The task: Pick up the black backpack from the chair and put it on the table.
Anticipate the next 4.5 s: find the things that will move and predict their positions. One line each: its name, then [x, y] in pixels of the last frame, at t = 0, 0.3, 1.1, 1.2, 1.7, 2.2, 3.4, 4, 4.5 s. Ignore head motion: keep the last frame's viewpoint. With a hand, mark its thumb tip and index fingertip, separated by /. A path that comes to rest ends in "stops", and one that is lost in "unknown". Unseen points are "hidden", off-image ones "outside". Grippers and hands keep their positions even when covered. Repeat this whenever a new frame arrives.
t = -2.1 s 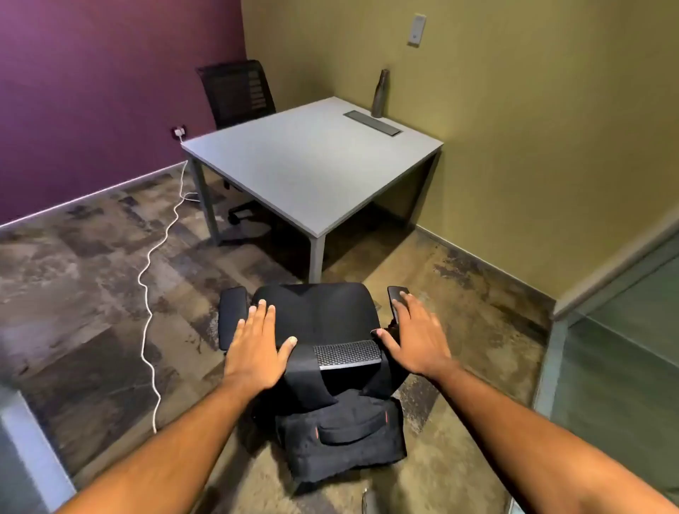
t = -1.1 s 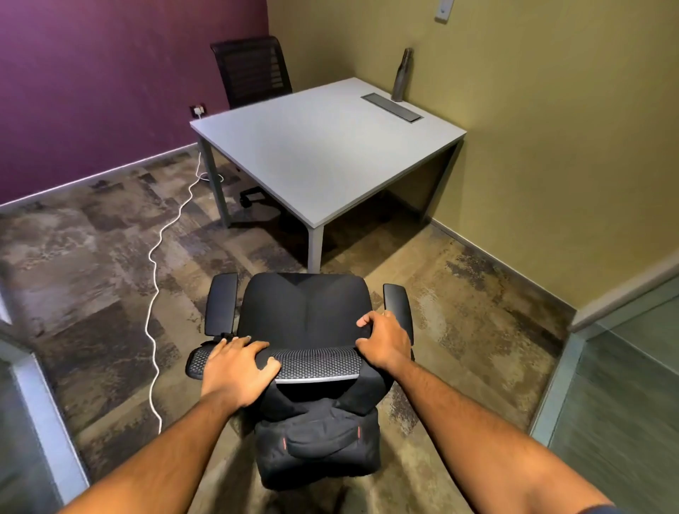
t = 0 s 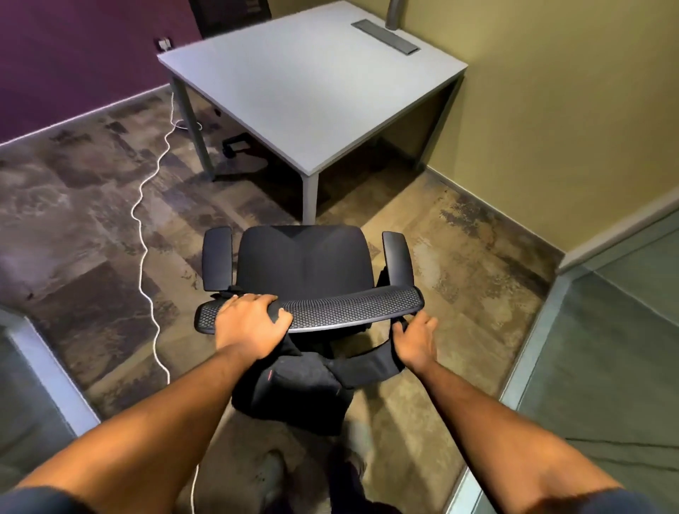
black Lenovo backpack: [297, 390] [288, 394] [265, 400] [262, 406] [271, 437] [334, 444] [529, 319] [547, 210] [558, 144]
left hand: [283, 309]/[273, 301] [281, 310]/[272, 301] [240, 304]/[237, 292] [222, 306]/[217, 291] [225, 367]/[209, 354] [326, 435]/[318, 376] [518, 270]/[519, 262] [541, 172]/[540, 171] [543, 111]/[540, 110]
right hand: [396, 325]/[414, 320] [336, 344]/[346, 344] [278, 381]/[295, 387] [274, 383]/[291, 388] [272, 427]/[296, 421] [339, 437]/[351, 427] [580, 297]/[576, 289] [588, 196]/[581, 189] [577, 123]/[568, 120]

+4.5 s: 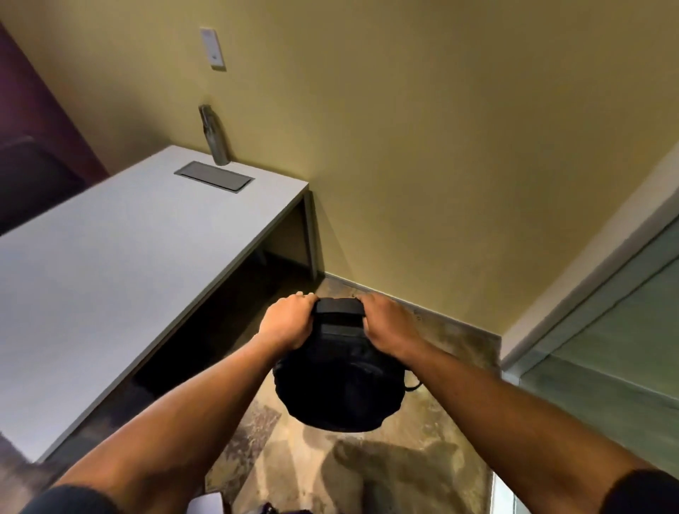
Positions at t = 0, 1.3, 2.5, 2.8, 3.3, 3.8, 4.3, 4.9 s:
black Lenovo backpack: [339, 369] [280, 161] [238, 135] [246, 141] [250, 141] stops
left hand: [314, 311]/[318, 301] [236, 91]/[240, 89] [215, 69]/[223, 67] [229, 78]/[234, 74] [230, 87]/[240, 77] [202, 137]/[215, 152] [231, 155]/[247, 176] [226, 148]/[243, 170]
right hand: [367, 313]/[360, 306] [281, 79]/[277, 82] [248, 73]/[248, 78] [250, 78]/[252, 81] [250, 85]/[251, 80] [242, 99]/[249, 75] [250, 102]/[254, 83] [254, 99]/[255, 82]

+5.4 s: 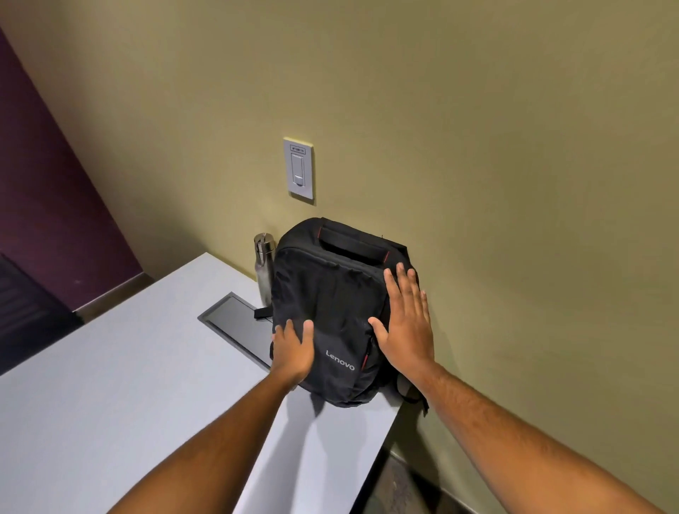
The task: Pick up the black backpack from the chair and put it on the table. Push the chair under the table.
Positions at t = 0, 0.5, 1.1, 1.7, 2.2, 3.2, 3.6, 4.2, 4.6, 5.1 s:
left hand: [305, 319]/[289, 320] [324, 401]/[294, 363] outside outside unknown
right hand: [372, 317]/[394, 268] [375, 395]/[393, 339] outside/[458, 491] outside unknown

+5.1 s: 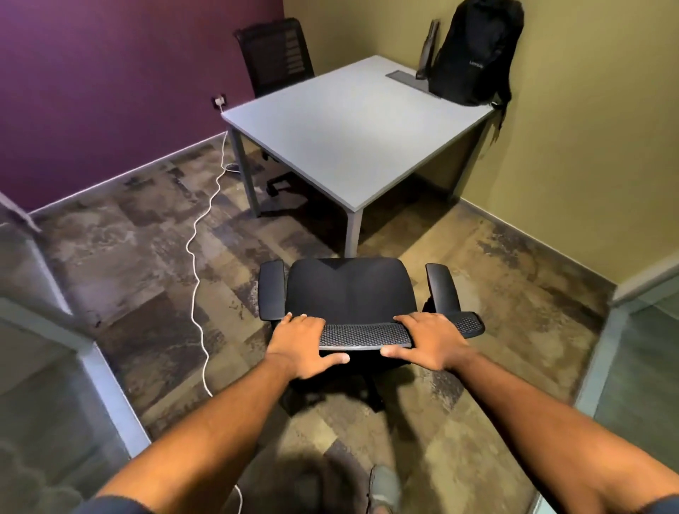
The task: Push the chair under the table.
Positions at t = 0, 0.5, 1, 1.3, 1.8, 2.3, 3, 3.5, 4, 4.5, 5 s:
black mesh-back office chair: [355, 318] [377, 321] [381, 359] [365, 401] [385, 428] [448, 399] [547, 339] [578, 296] [594, 244] [593, 203] [580, 171]
left hand: [349, 356]/[321, 327] [373, 360]/[341, 334] [383, 412]/[344, 382] [361, 469]/[329, 417] [368, 499]/[335, 436] [433, 455]/[408, 395] [530, 357]/[489, 335] [581, 322]/[532, 306] [612, 268]/[557, 266] [617, 221]/[566, 228] [607, 185]/[562, 198]
right hand: [382, 348]/[395, 316] [380, 357]/[409, 341] [389, 411]/[422, 388] [364, 469]/[406, 443] [373, 496]/[423, 489] [438, 453]/[475, 435] [531, 366]/[554, 369] [588, 326]/[593, 319] [613, 272]/[612, 264] [614, 225]/[607, 220] [606, 186]/[588, 182]

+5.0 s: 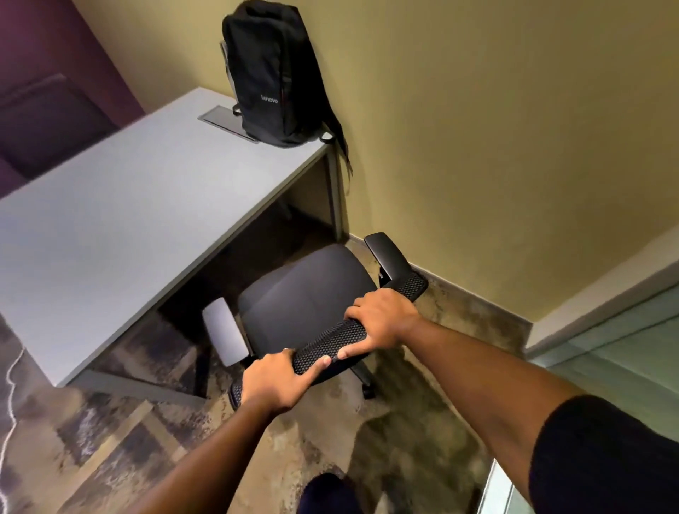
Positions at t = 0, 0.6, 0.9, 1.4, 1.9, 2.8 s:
black mesh-back office chair: [313, 315] [279, 248] [266, 233] [249, 212] [224, 212] [217, 211]
left hand: [331, 357]/[297, 360] [307, 264]/[279, 288] [287, 244]/[261, 268] [258, 215]/[237, 241] [226, 212]/[208, 235] [218, 206]/[204, 228]
right hand: [337, 353]/[349, 313] [311, 262]/[313, 240] [294, 242]/[292, 223] [262, 210]/[260, 201] [229, 208]/[233, 202] [218, 202]/[224, 202]

